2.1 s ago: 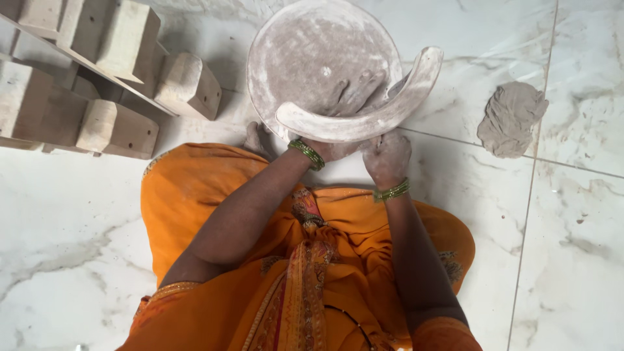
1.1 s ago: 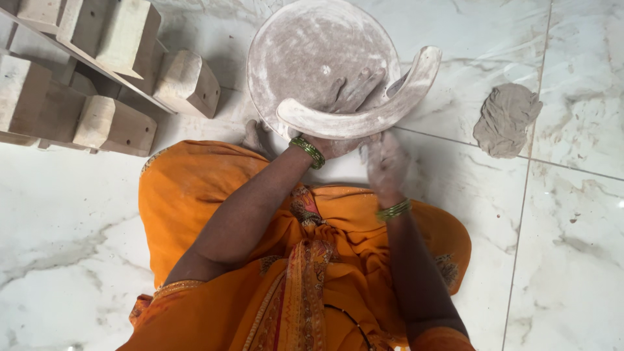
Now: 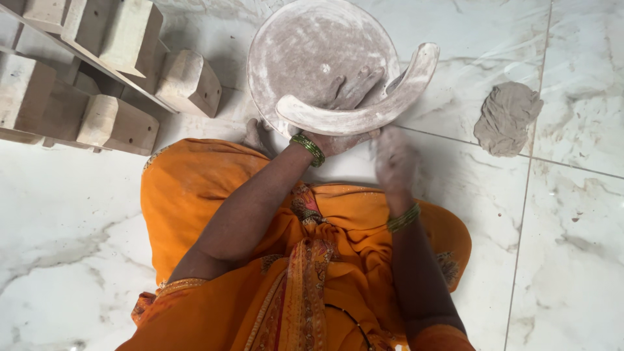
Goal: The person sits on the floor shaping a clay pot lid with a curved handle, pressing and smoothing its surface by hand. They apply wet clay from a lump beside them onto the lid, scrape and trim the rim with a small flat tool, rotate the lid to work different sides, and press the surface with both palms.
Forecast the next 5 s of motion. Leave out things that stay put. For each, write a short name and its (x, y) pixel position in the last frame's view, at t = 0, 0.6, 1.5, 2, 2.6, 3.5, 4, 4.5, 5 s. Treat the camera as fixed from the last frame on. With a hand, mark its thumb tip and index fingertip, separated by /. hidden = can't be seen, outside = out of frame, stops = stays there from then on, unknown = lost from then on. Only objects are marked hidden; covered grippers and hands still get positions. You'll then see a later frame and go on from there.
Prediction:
small round wooden chair with curved backrest: (325, 68) (324, 70) (327, 70) (330, 70) (327, 68) (309, 74) (323, 73) stops
left hand: (380, 141)/(388, 99) (380, 140)/(386, 93) (383, 144)/(393, 102) (384, 142)/(395, 98) (378, 141)/(384, 102) (334, 127)/(341, 108) (355, 129)/(354, 123) (363, 130)/(361, 121) (364, 128)/(364, 113)
right hand: (384, 132)/(382, 147) (376, 133)/(374, 133) (383, 140)/(384, 143) (389, 133)/(390, 135) (398, 129)/(404, 113) (364, 135)/(361, 134) (375, 134)/(379, 147) (370, 136)/(372, 143) (397, 141)/(392, 153)

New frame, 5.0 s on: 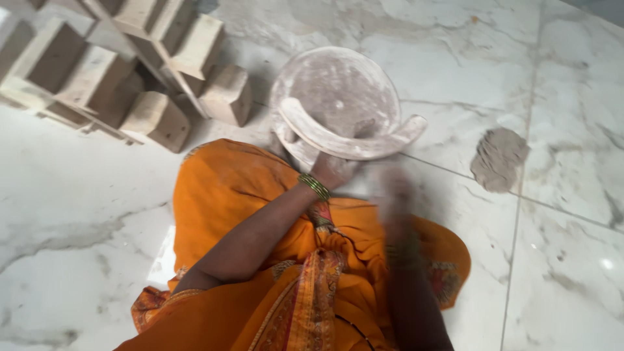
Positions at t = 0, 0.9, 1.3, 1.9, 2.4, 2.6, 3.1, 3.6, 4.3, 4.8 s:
small round wooden chair with curved backrest: (339, 104) (325, 109) (324, 102) (344, 106) (354, 107) (357, 107) (358, 108) (356, 108) (357, 106) (360, 104)
small folded grey sandpaper piece: hidden (393, 154) (401, 151) (384, 158) (354, 180) (385, 169) (382, 174) (354, 178) (351, 181) (362, 177)
left hand: (369, 158)/(370, 145) (338, 174)/(268, 141) (319, 157)/(305, 137) (301, 127)/(297, 108) (312, 128)/(308, 111) (315, 129)/(313, 114) (317, 128)/(312, 122) (314, 127)/(311, 116) (314, 128)/(309, 110) (317, 129)/(316, 125)
right hand: (399, 173)/(393, 183) (408, 146)/(400, 136) (406, 146)/(409, 139) (383, 153)/(386, 146) (364, 171)/(363, 169) (386, 165)/(390, 157) (387, 167)/(381, 170) (365, 169)/(368, 159) (358, 173)/(358, 167) (369, 169)/(368, 163)

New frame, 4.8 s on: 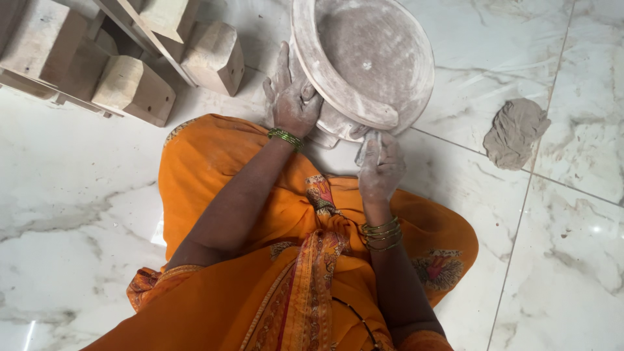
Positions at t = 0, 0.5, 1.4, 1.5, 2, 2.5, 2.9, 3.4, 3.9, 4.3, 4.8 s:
small round wooden chair with curved backrest: (367, 65) (367, 65) (371, 65) (372, 65) (372, 65) (376, 68) (376, 67) (373, 67) (373, 67) (375, 70) (379, 81)
small folded grey sandpaper piece: (366, 148) (366, 152) (358, 150) (366, 155) (357, 152) (352, 148) (358, 154) (359, 154) (361, 155) (404, 154) (427, 153)
left hand: (318, 94)/(317, 89) (318, 93)/(317, 79) (326, 95)/(326, 75) (327, 95)/(327, 77) (328, 95)/(328, 78) (334, 98)/(334, 80) (336, 95)/(335, 77) (328, 97)/(329, 82) (329, 94)/(330, 85) (332, 92)/(333, 73) (332, 77)/(327, 35)
right hand: (374, 140)/(374, 133) (372, 145)/(373, 141) (366, 157)/(353, 146) (370, 163)/(359, 153) (359, 161)/(351, 148) (355, 155)/(350, 142) (358, 164)/(353, 154) (361, 163)/(351, 154) (366, 166)/(356, 160) (411, 161)/(406, 156) (433, 150)/(435, 145)

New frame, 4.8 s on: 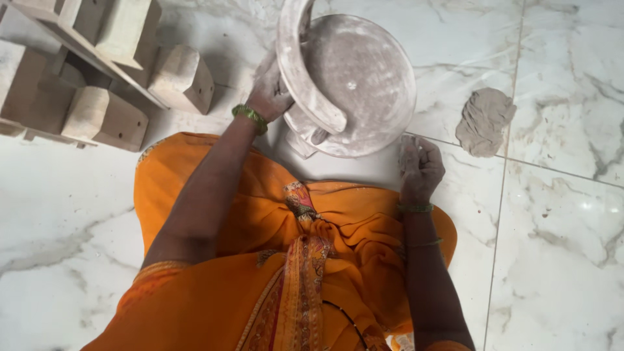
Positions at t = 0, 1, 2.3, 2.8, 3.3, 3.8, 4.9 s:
small round wooden chair with curved backrest: (351, 85) (348, 57) (307, 51) (334, 58) (353, 60) (349, 79) (344, 84)
small folded grey sandpaper piece: (407, 149) (418, 129) (376, 146) (384, 138) (382, 141) (379, 141) (381, 151)
left hand: (306, 86)/(296, 47) (323, 94)/(307, 93) (253, 45)/(221, 29) (283, 55)/(263, 33) (304, 56)/(287, 30) (293, 76)/(274, 53) (287, 82)/(270, 58)
right hand: (412, 146)/(413, 141) (425, 122)/(430, 113) (384, 142)/(383, 133) (388, 135)/(390, 126) (385, 133)/(384, 130) (379, 134)/(372, 131) (384, 144)/(372, 141)

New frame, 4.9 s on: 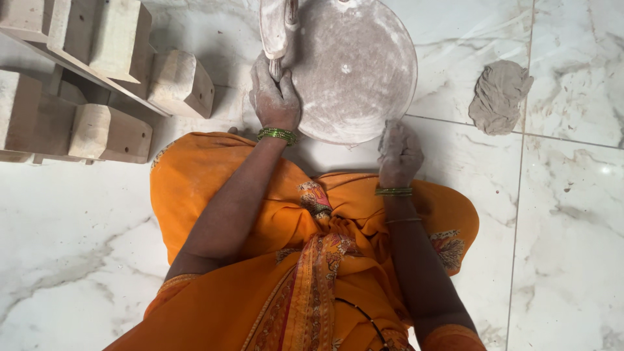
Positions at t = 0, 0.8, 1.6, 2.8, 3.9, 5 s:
small round wooden chair with curved backrest: (346, 68) (347, 68) (342, 62) (342, 65) (344, 62) (337, 56)
small folded grey sandpaper piece: (389, 136) (385, 134) (426, 102) (376, 139) (391, 130) (398, 115)
left hand: (287, 72)/(266, 48) (286, 72)/(263, 48) (295, 92)/(263, 65) (301, 89)/(280, 70) (306, 85)/(282, 67) (295, 87)/(273, 70)
right hand: (392, 128)/(379, 126) (383, 124)/(374, 125) (431, 95)/(427, 84) (386, 126)/(385, 145) (395, 120)/(389, 118) (396, 105)/(395, 119)

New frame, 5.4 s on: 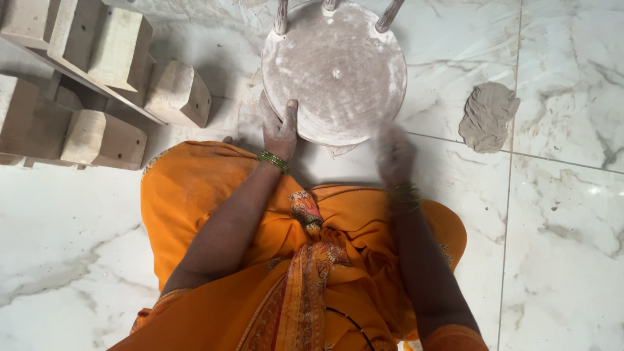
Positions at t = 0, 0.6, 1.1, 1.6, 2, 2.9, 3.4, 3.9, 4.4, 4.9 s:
small folded grey sandpaper piece: (384, 137) (368, 142) (382, 137) (366, 145) (410, 131) (362, 140) (339, 149) (346, 143) (312, 153) (422, 127)
left hand: (292, 99)/(270, 83) (292, 97)/(272, 80) (295, 98)/(272, 81) (290, 102)/(290, 103) (298, 105)/(262, 93) (289, 99)/(253, 78) (293, 93)/(252, 73) (295, 98)/(255, 78) (299, 96)/(258, 72) (311, 115)/(271, 103)
right hand: (388, 127)/(380, 123) (366, 131)/(364, 140) (384, 125)/(376, 123) (369, 140)/(364, 134) (419, 123)/(415, 112) (360, 134)/(363, 124) (343, 143)/(342, 132) (348, 139)/(345, 132) (317, 150)/(314, 138) (432, 116)/(426, 109)

